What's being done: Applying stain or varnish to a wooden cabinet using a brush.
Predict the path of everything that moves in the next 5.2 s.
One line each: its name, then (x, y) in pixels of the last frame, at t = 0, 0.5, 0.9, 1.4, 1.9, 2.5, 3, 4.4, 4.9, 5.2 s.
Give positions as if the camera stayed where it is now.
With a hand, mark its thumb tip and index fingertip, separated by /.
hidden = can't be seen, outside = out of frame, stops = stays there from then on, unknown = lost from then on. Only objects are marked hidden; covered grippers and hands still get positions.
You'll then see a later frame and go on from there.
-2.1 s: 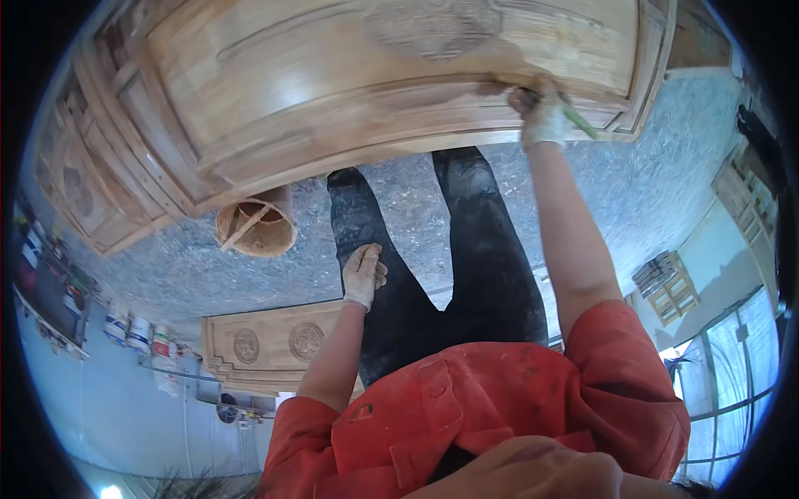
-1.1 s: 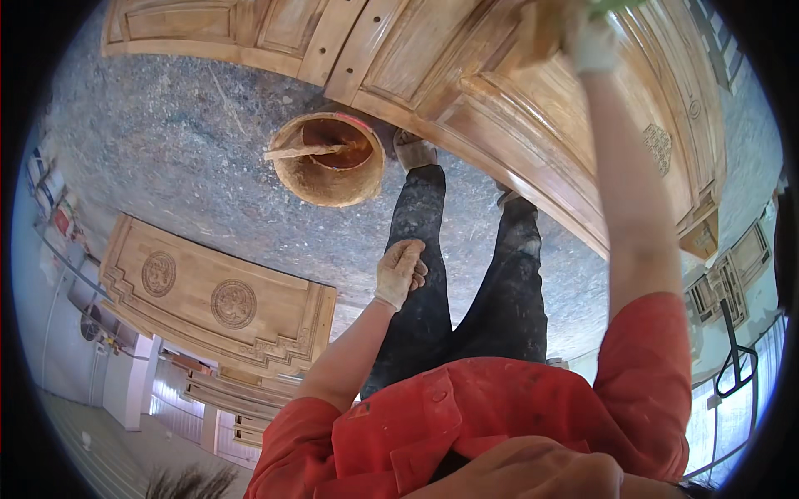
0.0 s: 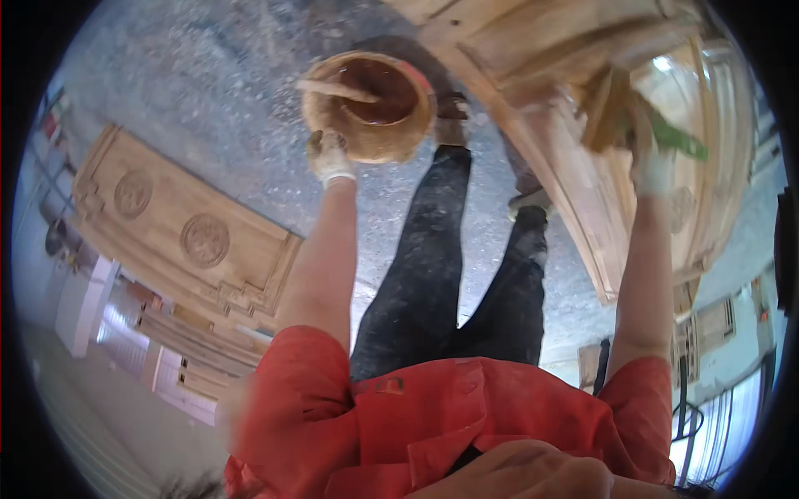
wide brush with green handle: (628, 116) (520, 182) (521, 191) (427, 136) (483, 178) (603, 277) (615, 278) (604, 242) (605, 307) (602, 300)
stain-coated bucket with handle: (368, 107) (373, 101) (365, 104) (385, 121) (453, 191) (528, 242) (515, 240) (356, 144) stops
left hand: (336, 129)/(329, 130) (441, 100)/(427, 85) (427, 108)/(418, 88) (362, 165)/(367, 163) (420, 253)/(425, 249) (505, 279)/(507, 295) (491, 271)/(495, 283) (334, 191)/(328, 185) (423, 248)/(420, 239) (469, 292)/(467, 280)
right hand: (644, 108)/(638, 102) (518, 180)/(516, 167) (520, 188)/(518, 174) (419, 151)/(421, 133) (479, 202)/(477, 187) (601, 284)/(605, 276) (616, 280)/(619, 274) (600, 247)/(598, 237) (603, 306)/(606, 301) (603, 298)/(604, 294)

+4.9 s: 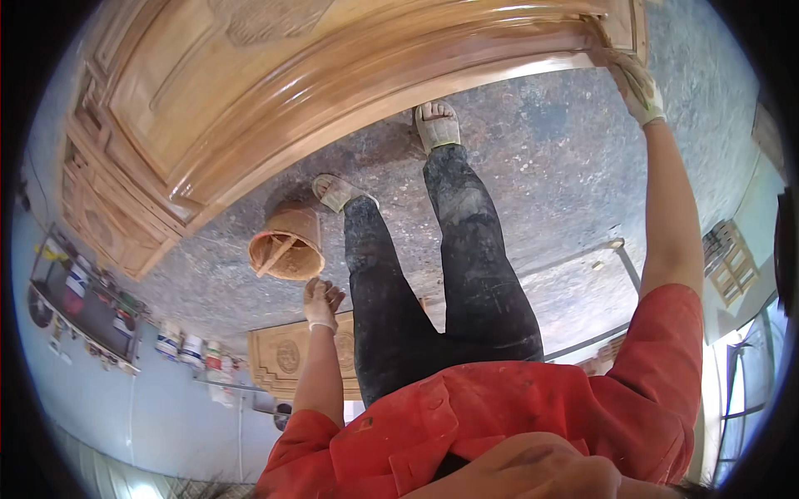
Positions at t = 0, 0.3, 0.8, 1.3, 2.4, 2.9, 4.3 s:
wide brush with green handle: (621, 69) (598, 68) (283, 166) (215, 225) (208, 193) (283, 229) (315, 259)
stain-coated bucket with handle: (287, 245) (287, 245) (287, 245) (287, 245) (287, 245) (287, 245) (327, 253)
left hand: (321, 284)/(318, 280) (363, 287)/(362, 275) (339, 303)/(347, 295) (318, 308)/(326, 299) (289, 276)/(291, 286) (279, 235)/(270, 232) (323, 333)/(320, 324)
right hand: (615, 71)/(608, 59) (591, 65)/(587, 60) (276, 165)/(284, 154) (210, 226)/(211, 216) (219, 201)/(217, 196) (283, 235)/(279, 221) (318, 259)/(328, 252)

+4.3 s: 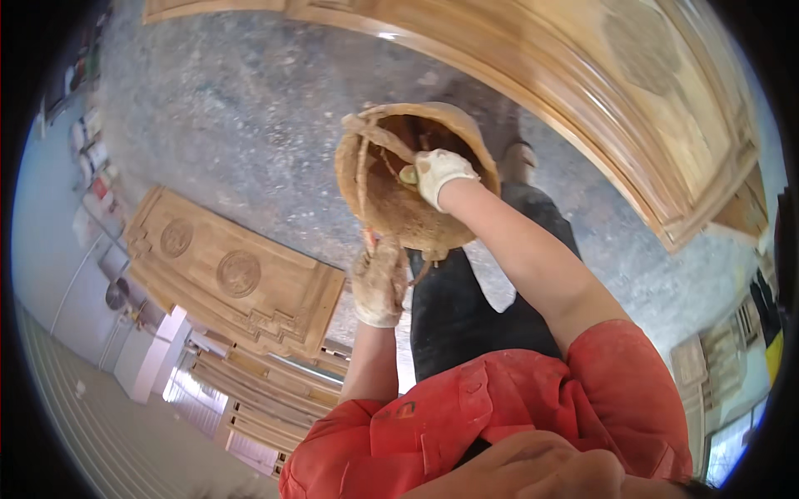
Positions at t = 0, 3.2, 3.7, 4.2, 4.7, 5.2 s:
wide brush with green handle: (412, 168) (702, 211) (683, 246) (691, 210) (735, 205) (694, 231)
stain-coated bucket with handle: (416, 175) (491, 181) (503, 179) (512, 180) (502, 185) (503, 179)
left hand: (390, 248)/(389, 235) (493, 210)/(493, 209) (509, 204)/(510, 204) (523, 203)/(525, 203) (513, 207)/(516, 206) (508, 211)/(502, 207)
right hand: (421, 172)/(429, 176) (702, 213)/(706, 208) (681, 248)/(683, 245) (686, 213)/(692, 196) (729, 199)/(737, 194) (691, 229)/(692, 221)

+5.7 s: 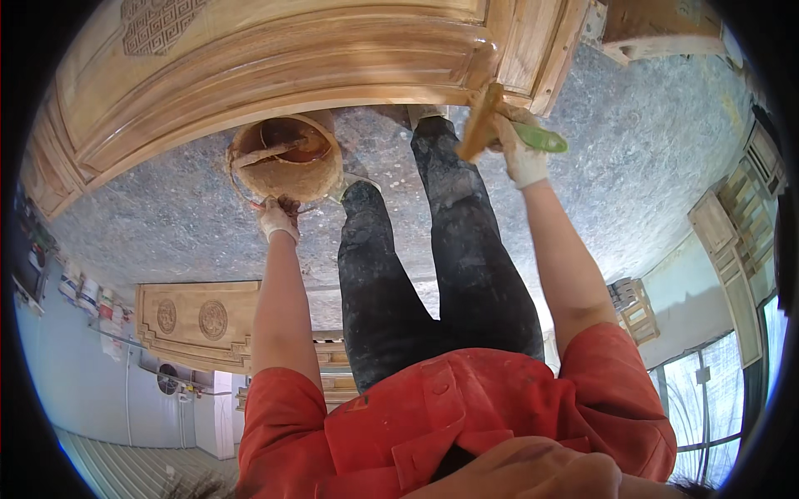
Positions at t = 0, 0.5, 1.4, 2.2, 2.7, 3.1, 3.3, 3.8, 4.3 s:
wide brush with green handle: (499, 125) (563, 21) hidden (353, 199) (306, 188) (356, 183) (410, 163) (618, 38) hidden
stain-coated bucket with handle: (286, 158) (286, 158) (286, 158) (264, 191) (257, 225) (270, 210) (285, 193) (303, 156) (307, 157)
left hand: (272, 199)/(270, 196) (272, 203)/(274, 199) (273, 207)/(274, 204) (261, 210)/(260, 204) (290, 259)/(291, 254) (260, 245)/(263, 242) (259, 228)/(267, 234) (266, 188)/(284, 185) (272, 189)/(287, 186)
right hand: (501, 121)/(499, 114) (566, 30)/(560, 18) unknown

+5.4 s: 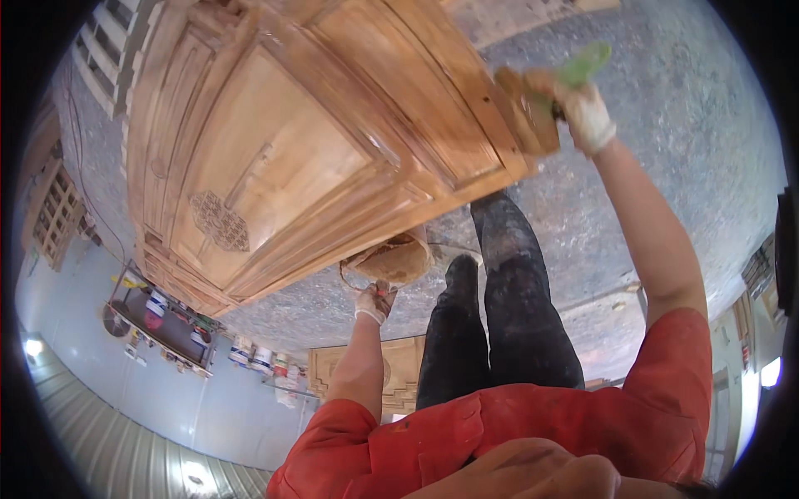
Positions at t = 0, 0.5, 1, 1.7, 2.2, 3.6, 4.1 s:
wide brush with green handle: (543, 97) (571, 152) (590, 199) (381, 290) (340, 319) (191, 251) (205, 235)
stain-coated bucket with handle: (391, 257) (390, 264) (387, 261) (358, 300) (320, 355) (297, 298) (308, 295)
left hand: (373, 282)/(377, 280) (381, 285)/(380, 287) (387, 283)/(381, 278) (366, 319)/(369, 318) (336, 372)/(341, 372) (297, 319)/(298, 319) (311, 316)/(313, 313)

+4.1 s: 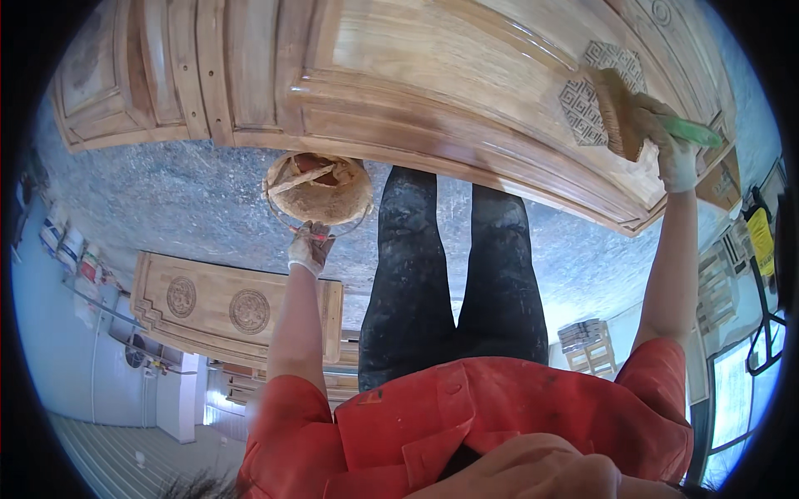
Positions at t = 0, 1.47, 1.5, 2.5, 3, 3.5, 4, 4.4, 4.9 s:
wide brush with green handle: (639, 120) (638, 158) (638, 157) (620, 90) (644, 125) (666, 116) hidden hidden hidden
left hand: (305, 225)/(311, 221) (292, 219)/(299, 216) (293, 219)/(300, 216) (304, 230)/(305, 224) (303, 235)/(301, 228) (308, 227)/(298, 221) (320, 225)/(306, 221) (324, 228)/(310, 225) (327, 221)/(314, 218)
right hand: (645, 128)/(639, 103) (651, 152)/(646, 142) (649, 154)/(644, 143) (622, 105)/(621, 96) (660, 139)/(657, 126) (663, 107)/(658, 97) unknown

